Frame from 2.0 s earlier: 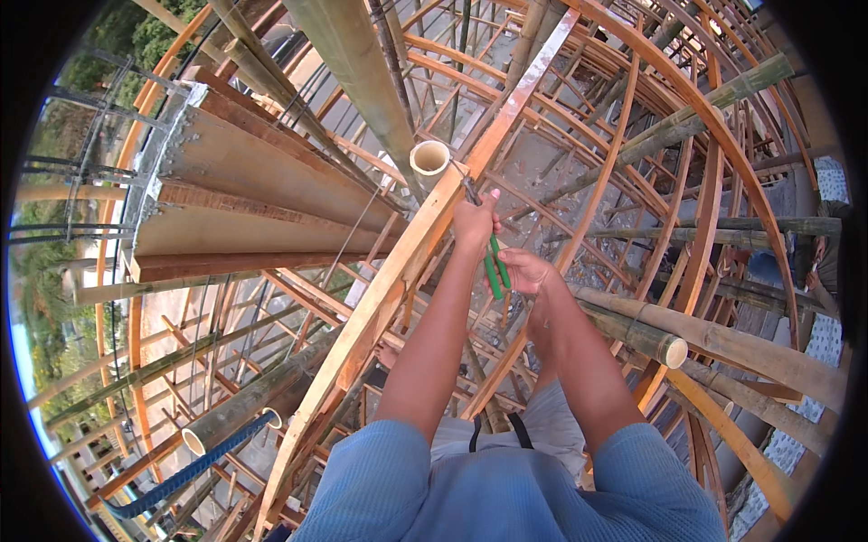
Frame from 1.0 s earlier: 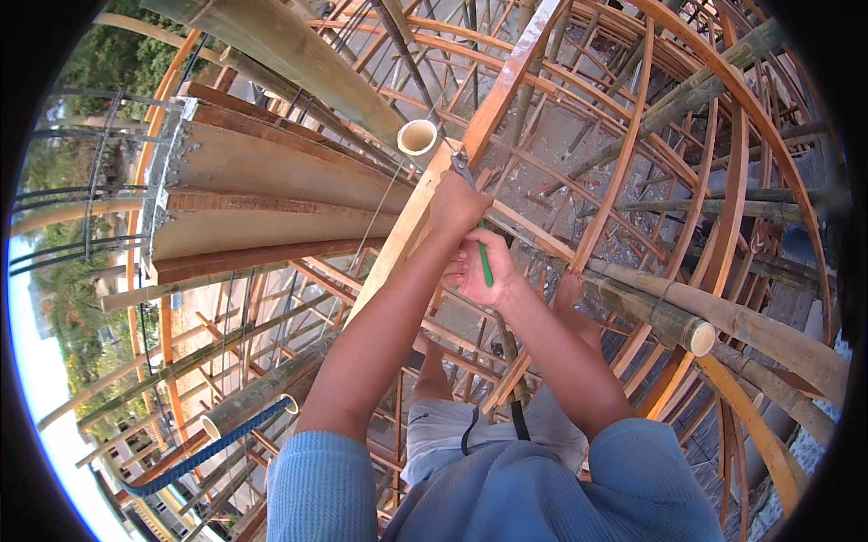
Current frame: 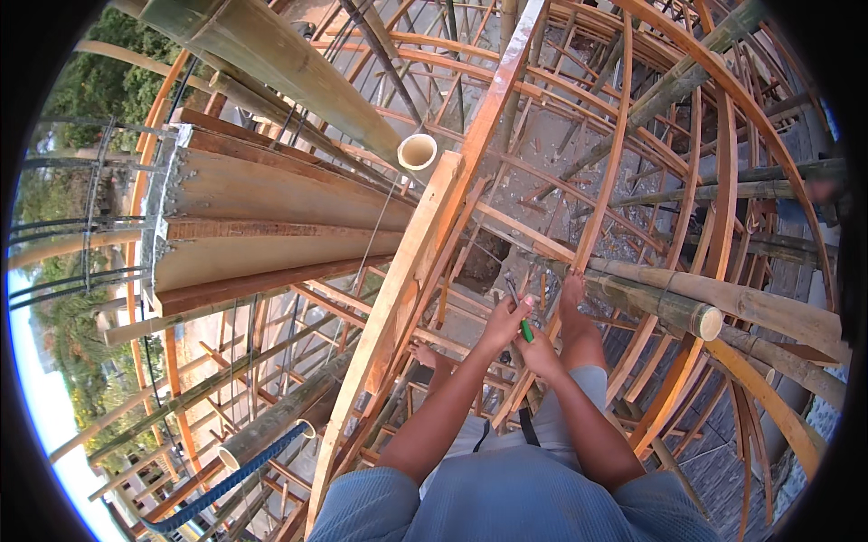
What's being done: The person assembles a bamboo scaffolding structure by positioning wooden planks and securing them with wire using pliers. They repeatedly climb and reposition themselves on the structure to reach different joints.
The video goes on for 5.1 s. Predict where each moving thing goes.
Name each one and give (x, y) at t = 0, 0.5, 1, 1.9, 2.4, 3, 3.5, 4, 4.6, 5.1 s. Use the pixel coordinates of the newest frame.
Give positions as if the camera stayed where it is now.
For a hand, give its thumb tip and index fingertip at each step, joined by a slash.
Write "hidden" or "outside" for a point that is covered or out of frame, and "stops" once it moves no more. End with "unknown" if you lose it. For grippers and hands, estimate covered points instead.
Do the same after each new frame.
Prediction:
green-handled pliers: (522, 318) (559, 344) (522, 391) (487, 338) (268, 281) (137, 221) (174, 212) (187, 248) stops
blue rebar crowbar: (231, 482) (231, 482) (231, 482) (231, 482) (231, 482) (231, 482) (231, 482) (231, 482) (205, 475) (217, 515)
left hand: (527, 298)/(526, 309) (469, 368)/(469, 362) (482, 362)/(501, 331) (394, 435)/(396, 423) (306, 442)/(300, 435) (333, 419)/(339, 421) (335, 421)/(340, 423) (334, 422)/(339, 425) (329, 414)/(334, 414) (337, 451)/(325, 447)
right hand: (516, 331)/(518, 333) (545, 363)/(544, 373) (521, 431)/(501, 408) (475, 358)/(468, 352) (243, 282)/(245, 260) (136, 211)/(140, 205) (172, 216)/(182, 200) (146, 227)/(146, 219) (219, 466)/(239, 471) unknown

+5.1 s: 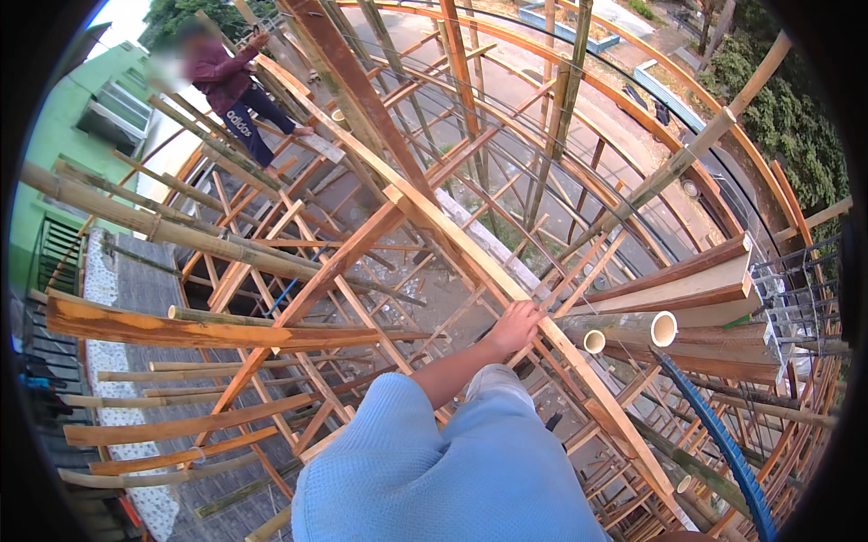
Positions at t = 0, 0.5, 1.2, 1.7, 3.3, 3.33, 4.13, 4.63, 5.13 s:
blue rebar crowbar: (709, 444) (691, 522) (691, 427) (723, 347) (689, 347) (690, 347) (685, 343) (680, 331) (689, 336)
left hand: (536, 326)/(544, 315) (503, 352)/(499, 352) (552, 342)/(560, 332) (557, 343)/(559, 331) (202, 384)/(202, 379) (181, 383)/(180, 379) (131, 316)/(125, 339) (143, 299)/(142, 324) (145, 312)/(145, 328)

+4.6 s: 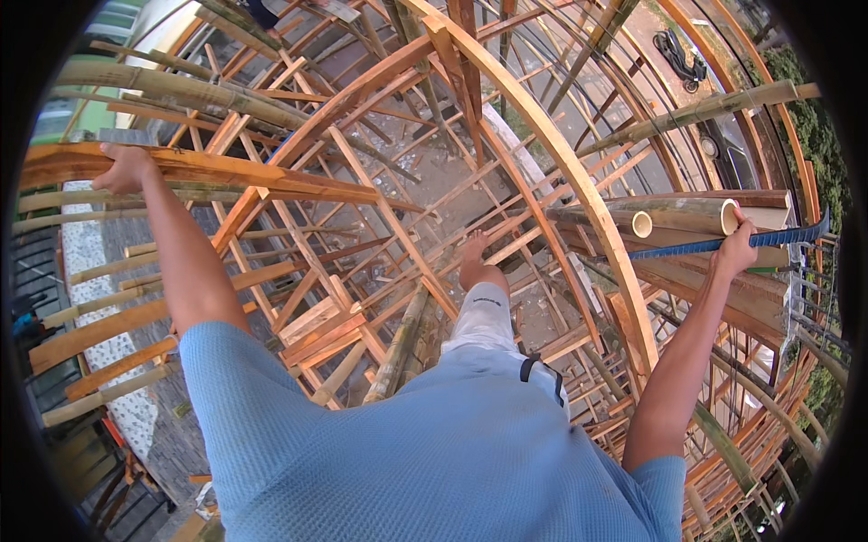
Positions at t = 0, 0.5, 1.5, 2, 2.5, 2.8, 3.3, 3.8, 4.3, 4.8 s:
blue rebar crowbar: (732, 243) (740, 254) (721, 262) (751, 357) (799, 230) (706, 20) outside outside outside outside
left hand: (108, 143)/(105, 178) (107, 154)/(106, 179) (106, 158)/(108, 178) (105, 158)/(107, 180) (109, 156)/(106, 188) (109, 159)/(98, 207) (98, 194)/(97, 244) (99, 186)/(97, 242) (109, 168)/(106, 205) (427, 58)/(424, 49)
right hand: (749, 220)/(738, 209) (747, 232)/(738, 232) (742, 249)/(732, 241) (796, 359)/(783, 351) unknown

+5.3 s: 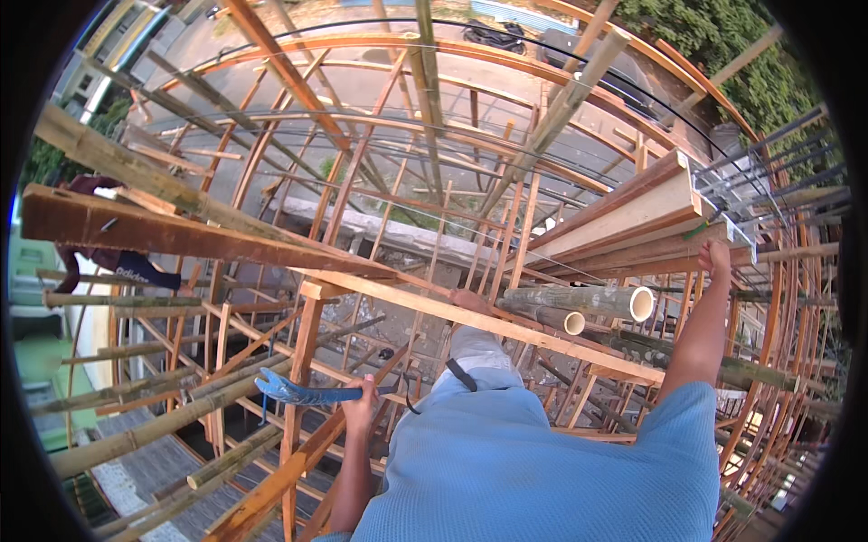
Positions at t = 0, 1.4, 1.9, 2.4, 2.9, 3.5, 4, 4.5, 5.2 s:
green-handled pliers: (705, 228) hidden (417, 348) (385, 310) (385, 305) (388, 306) (395, 274) (396, 269) (375, 308)
blue rebar crowbar: (325, 394) (326, 294) (362, 417) (429, 452) (437, 448) (454, 442) (454, 462) (451, 460) (438, 468)
left hand: (369, 376)/(373, 396) (347, 305)/(332, 293) (371, 389)/(381, 388) (432, 423)/(443, 430) (439, 420)/(448, 428) (451, 421)/(456, 431) (453, 431)/(457, 440) (447, 434)/(444, 445) (442, 437)/(443, 447)

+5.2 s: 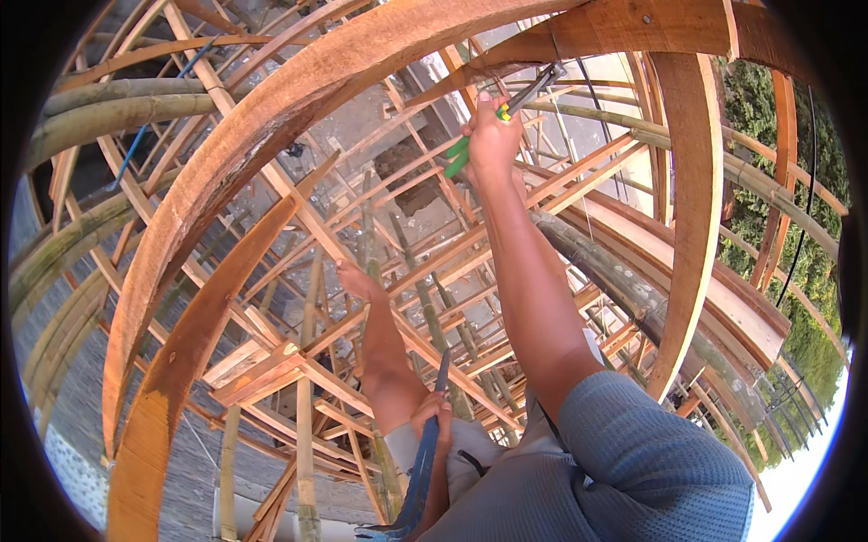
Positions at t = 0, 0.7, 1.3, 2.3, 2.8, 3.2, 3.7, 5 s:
green-handled pliers: (502, 115) (578, 133) (565, 143) (521, 180) (545, 162) (540, 145) stops
blue rebar crowbar: (425, 454) (452, 438) (425, 444) outside (360, 437) (369, 432) (383, 429) (421, 208)
left hand: (445, 402)/(440, 418) (462, 391)/(454, 407) (451, 391)/(447, 407) (420, 451)/(413, 461) (443, 359)/(447, 383) (441, 371)/(448, 385) (441, 357)/(448, 369) (501, 199)/(504, 208)
right hand: (487, 98)/(490, 106) (575, 141)/(566, 128) (565, 151)/(553, 125) (514, 184)/(509, 167) (540, 165)/(526, 133) (538, 160)/(525, 107) (533, 157)/(522, 107) (536, 149)/(518, 151)

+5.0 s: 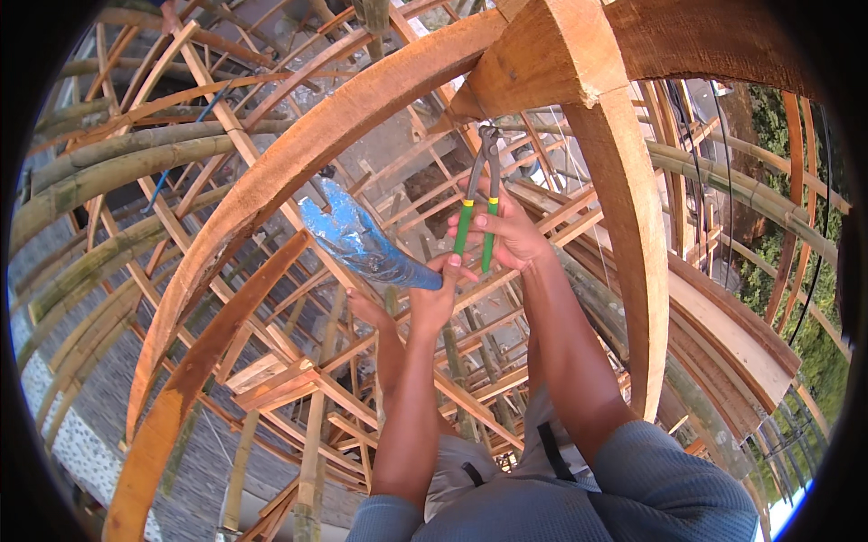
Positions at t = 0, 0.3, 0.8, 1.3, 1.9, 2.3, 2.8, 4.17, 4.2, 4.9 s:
blue rebar crowbar: (387, 260) (413, 237) (439, 325) (403, 296) (412, 262) (461, 337) (379, 257) (398, 267) (400, 268) (450, 240)
left hand: (457, 252)/(467, 257) (467, 259)/(476, 272) (491, 292)/(448, 245) (472, 278)/(473, 262) (476, 286)/(451, 254) (474, 288)/(480, 272) (455, 286)/(446, 258) (457, 282)/(462, 269) (458, 283)/(465, 274) (462, 280)/(447, 267)
right hand: (475, 209)/(467, 208) (504, 220)/(468, 214) (451, 193)/(450, 212) (499, 188)/(445, 182) (454, 178)/(461, 197) (471, 188)/(462, 188) (458, 198)/(463, 218) (460, 195)/(475, 212) (459, 200)/(475, 215) (470, 222)/(454, 191)

